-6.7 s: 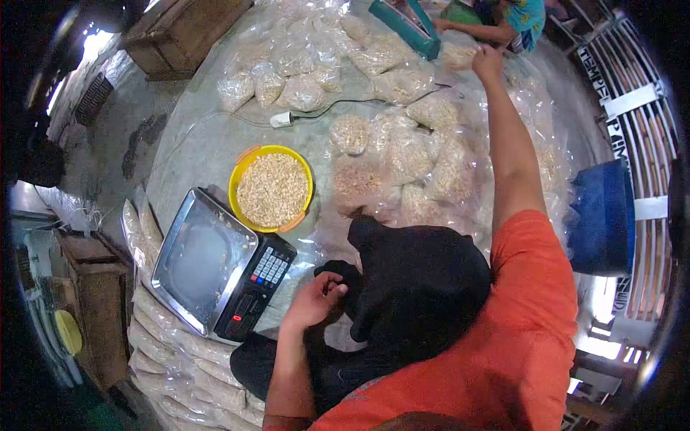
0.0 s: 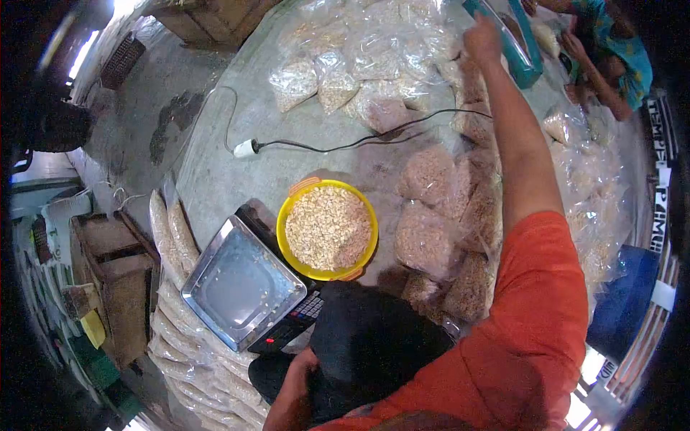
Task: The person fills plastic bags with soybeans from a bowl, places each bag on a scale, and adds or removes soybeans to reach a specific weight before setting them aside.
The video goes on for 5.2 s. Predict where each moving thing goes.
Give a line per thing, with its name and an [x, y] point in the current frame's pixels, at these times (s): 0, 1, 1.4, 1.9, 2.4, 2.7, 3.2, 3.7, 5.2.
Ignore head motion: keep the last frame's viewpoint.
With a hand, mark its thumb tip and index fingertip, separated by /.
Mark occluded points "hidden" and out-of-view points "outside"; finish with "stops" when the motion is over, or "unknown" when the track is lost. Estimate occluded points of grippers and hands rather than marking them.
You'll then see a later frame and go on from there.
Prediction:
clear plastic bag of soybeans: [440, 45] [445, 51] [466, 109] [330, 373] [309, 366] [303, 349] [227, 293] [237, 292] [239, 289]
right hand: [476, 25]/[482, 19] [459, 24]/[463, 26] [516, 70]/[516, 62] [310, 407]/[309, 393] [306, 424]/[328, 399] [257, 417]/[270, 401] [246, 331]/[252, 318] [257, 326]/[230, 315] [320, 234]/[313, 227]

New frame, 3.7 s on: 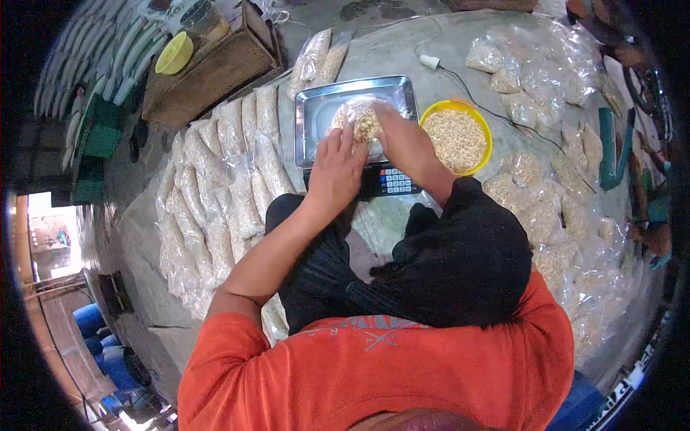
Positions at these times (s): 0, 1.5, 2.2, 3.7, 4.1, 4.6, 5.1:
left hand: [363, 159]/[362, 145] [410, 234]/[396, 233] [363, 164]/[369, 151] [407, 239]/[402, 232] [404, 236]/[399, 231] [406, 232]/[404, 227] [410, 233]/[406, 231]
right hand: [386, 134]/[378, 109] [460, 130]/[456, 125] [409, 116]/[399, 112] [445, 133]/[450, 123] [367, 134]/[358, 121] [368, 127]/[366, 118] [463, 120]/[469, 116]

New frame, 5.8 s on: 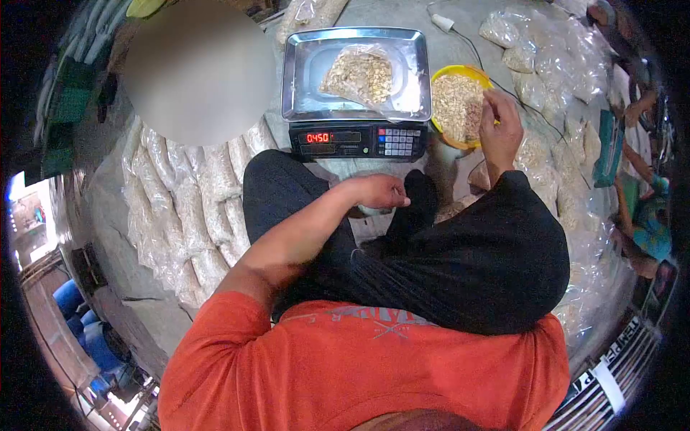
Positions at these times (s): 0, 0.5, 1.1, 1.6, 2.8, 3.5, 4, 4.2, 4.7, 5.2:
clear plastic bag of soybeans: [358, 75] [358, 75] [396, 77] [557, 144] [518, 153] stops
clear plastic bag of soybeans: hidden hidden [553, 70] [553, 70] [553, 70] [567, 65] [477, 143] [439, 126] [379, 59] [382, 67]
left hand: [409, 203]/[402, 198] [411, 188]/[415, 170] [389, 78]/[388, 72] [555, 140]/[553, 137] [426, 215]/[438, 206] [448, 179]/[455, 175] [451, 125]/[466, 96] [393, 102]/[402, 94] [364, 85]/[386, 69] [365, 71]/[359, 69]
right hand: [486, 100]/[487, 90] [461, 100]/[471, 85] [463, 78]/[458, 74] [588, 138]/[587, 143] [528, 106]/[537, 108] [584, 60]/[583, 59] [531, 99]/[521, 93] [469, 62]/[463, 62] [411, 71]/[406, 63] [429, 97]/[426, 79]

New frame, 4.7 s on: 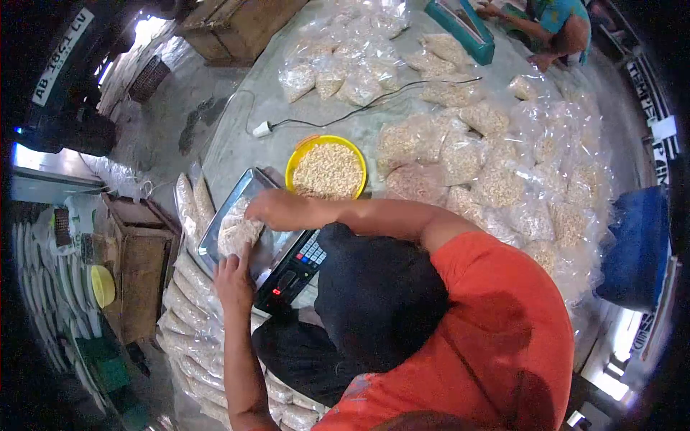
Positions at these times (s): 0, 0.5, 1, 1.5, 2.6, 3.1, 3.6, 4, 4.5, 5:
clear plastic bag of soybeans: [239, 228] [243, 234] [239, 229] [239, 237] [239, 243] [239, 243] [244, 235] [253, 228] stops
left hand: [245, 258]/[243, 237] [234, 253]/[233, 253] [252, 250]/[245, 255] [238, 257]/[233, 261] [345, 278]/[340, 283] [321, 265]/[297, 249] [293, 262]/[284, 259] [306, 261]/[299, 260] [331, 265]/[329, 264] [333, 264]/[330, 263]
right hand: [257, 217]/[251, 215] [275, 227]/[261, 220] [261, 246]/[246, 233] [256, 212]/[247, 195] [305, 197]/[309, 182] [301, 207]/[299, 194] [266, 255]/[246, 250] [260, 244]/[245, 232] [257, 246]/[243, 236] [256, 230]/[249, 227]

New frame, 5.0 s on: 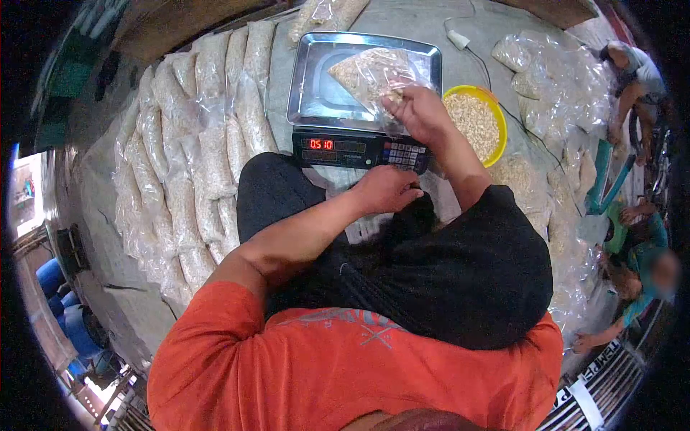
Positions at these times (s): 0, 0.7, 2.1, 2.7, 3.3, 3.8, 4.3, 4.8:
clear plastic bag of soybeans: [372, 78] [372, 78] [372, 78] [372, 78] [372, 78] [372, 78] [385, 79] [567, 169]
left hand: [420, 191]/[413, 184] [426, 193]/[420, 183] [422, 200]/[415, 190] [422, 201]/[417, 190] [422, 201]/[416, 189] [395, 124]/[413, 112] [409, 89]/[412, 86] [579, 156]/[580, 156]
right hand: [395, 89]/[388, 79] [483, 118]/[480, 113] [482, 121]/[488, 116] [500, 118]/[504, 113] [483, 120]/[490, 113] [433, 121]/[452, 100] [471, 98]/[467, 105] [604, 192]/[595, 200]

